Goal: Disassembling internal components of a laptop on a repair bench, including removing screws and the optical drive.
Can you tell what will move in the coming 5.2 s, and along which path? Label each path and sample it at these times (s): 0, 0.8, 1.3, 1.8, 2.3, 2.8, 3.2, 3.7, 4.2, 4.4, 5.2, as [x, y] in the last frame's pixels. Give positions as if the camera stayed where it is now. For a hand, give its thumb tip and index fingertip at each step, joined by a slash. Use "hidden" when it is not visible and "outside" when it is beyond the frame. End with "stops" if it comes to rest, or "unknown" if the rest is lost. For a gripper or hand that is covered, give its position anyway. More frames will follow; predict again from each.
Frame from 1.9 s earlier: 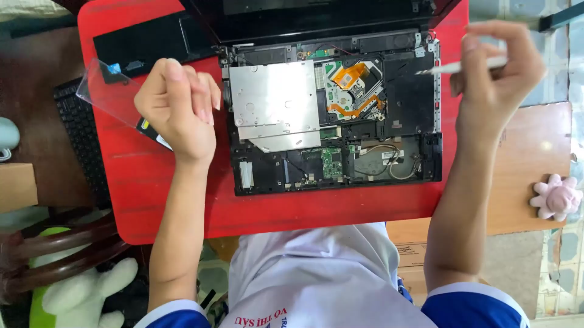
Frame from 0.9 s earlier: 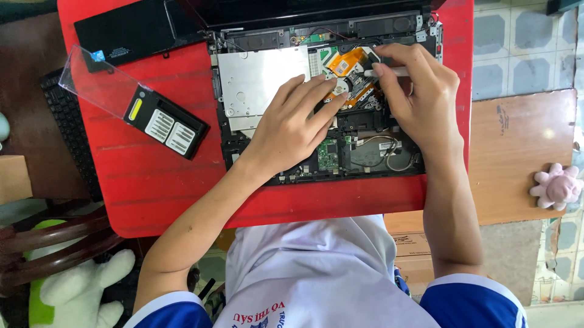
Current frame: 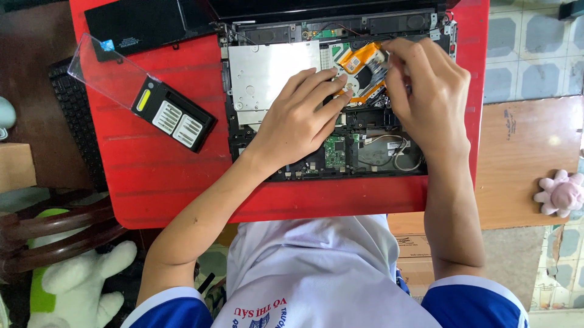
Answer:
white precision screwdriver: [407, 70] [409, 67] [400, 76] [396, 81] hidden hidden hidden [399, 80] [404, 80] [403, 80] [399, 81]
right hand: [398, 56]/[388, 50] [399, 53]/[395, 46] [391, 63]/[384, 61] [387, 71]/[377, 66] [391, 64]/[384, 61] [387, 68]/[379, 68] [402, 57]/[396, 54] [378, 70]/[376, 65] [380, 67]/[380, 61] [380, 69]/[379, 56] [381, 72]/[377, 65]

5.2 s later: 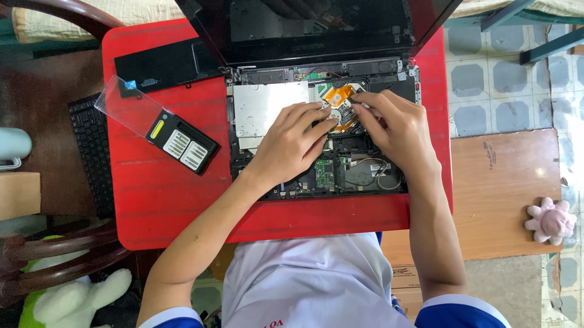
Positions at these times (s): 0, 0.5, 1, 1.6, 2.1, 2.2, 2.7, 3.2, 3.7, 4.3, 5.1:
right hand: [358, 104]/[354, 99] [357, 109]/[354, 93] [359, 103]/[358, 99] [366, 100]/[366, 104] [362, 106]/[360, 89] [362, 106]/[359, 89] [358, 102]/[356, 98] stops

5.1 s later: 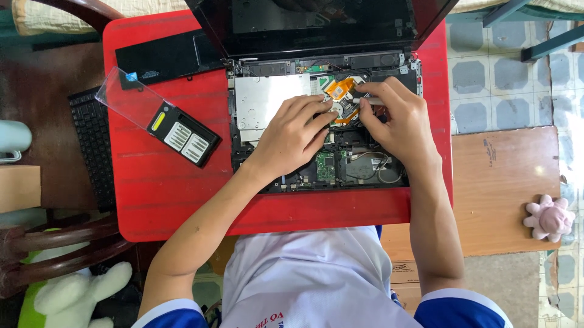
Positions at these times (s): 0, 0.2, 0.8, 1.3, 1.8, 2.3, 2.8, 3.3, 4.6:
white precision screwdriver: [376, 102] [376, 101] [385, 94] [389, 90] [389, 92] [386, 96] [382, 100] [378, 104] hidden
right hand: [361, 98]/[357, 88] [361, 98]/[358, 88] [373, 90]/[370, 81] [378, 84]/[376, 77] [377, 86]/[373, 79] [371, 91]/[367, 86] [369, 94]/[364, 92] [361, 99]/[358, 96] [342, 98]/[332, 82]

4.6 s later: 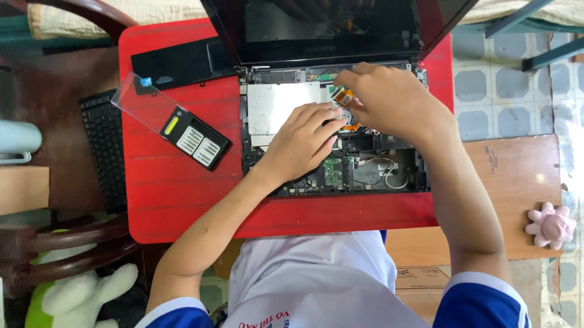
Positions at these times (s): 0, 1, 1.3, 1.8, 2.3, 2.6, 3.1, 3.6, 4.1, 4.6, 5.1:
right hand: [353, 105]/[343, 89] [366, 90]/[358, 85] [365, 88]/[359, 85] [360, 93]/[353, 80] [359, 87]/[354, 79] [366, 95]/[349, 83] [352, 85]/[358, 85] [360, 92]/[349, 85] [363, 96]/[338, 73] [364, 90]/[352, 57] [360, 90]/[351, 79]

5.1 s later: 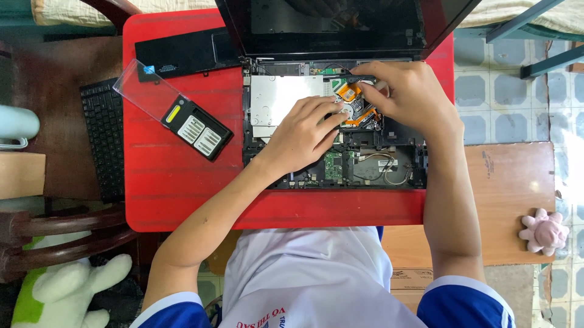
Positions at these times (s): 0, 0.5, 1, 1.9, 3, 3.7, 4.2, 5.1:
white precision screwdriver: [380, 86] [378, 86] [379, 86] [373, 92] [373, 92] [368, 93] [369, 92] [374, 88]
right hand: [364, 84]/[355, 73] [362, 87]/[351, 68] [362, 85]/[351, 68] [348, 92]/[349, 80] [350, 90]/[350, 80] [354, 97]/[344, 82] [359, 94]/[343, 79] [358, 89]/[350, 79]

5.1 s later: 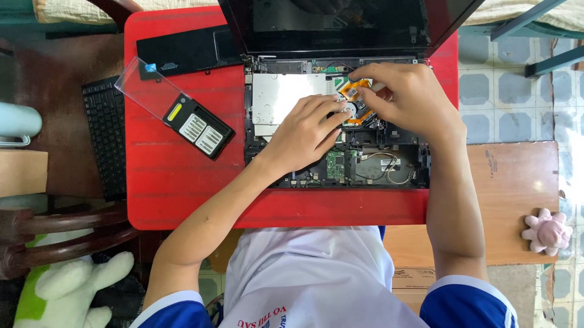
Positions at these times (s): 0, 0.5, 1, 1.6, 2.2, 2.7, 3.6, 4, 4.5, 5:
white precision screwdriver: [377, 87] [373, 88] [375, 88] [391, 103] [393, 106] [389, 111] [408, 115] [405, 114] [402, 109] [404, 107]
left hand: [340, 129]/[349, 114] [341, 127]/[349, 116] [340, 127]/[348, 116] [339, 128]/[352, 113] [339, 127]/[351, 115] [341, 128]/[348, 119] [356, 138]/[367, 117] [360, 146]/[369, 113] stops
right hand: [361, 88]/[352, 78] [355, 93]/[350, 79] [359, 89]/[354, 82] [370, 102]/[365, 89] [374, 100]/[372, 93] [376, 104]/[368, 99] [399, 105]/[401, 95] [397, 107]/[396, 98] [389, 102]/[391, 87] [385, 92]/[391, 88]

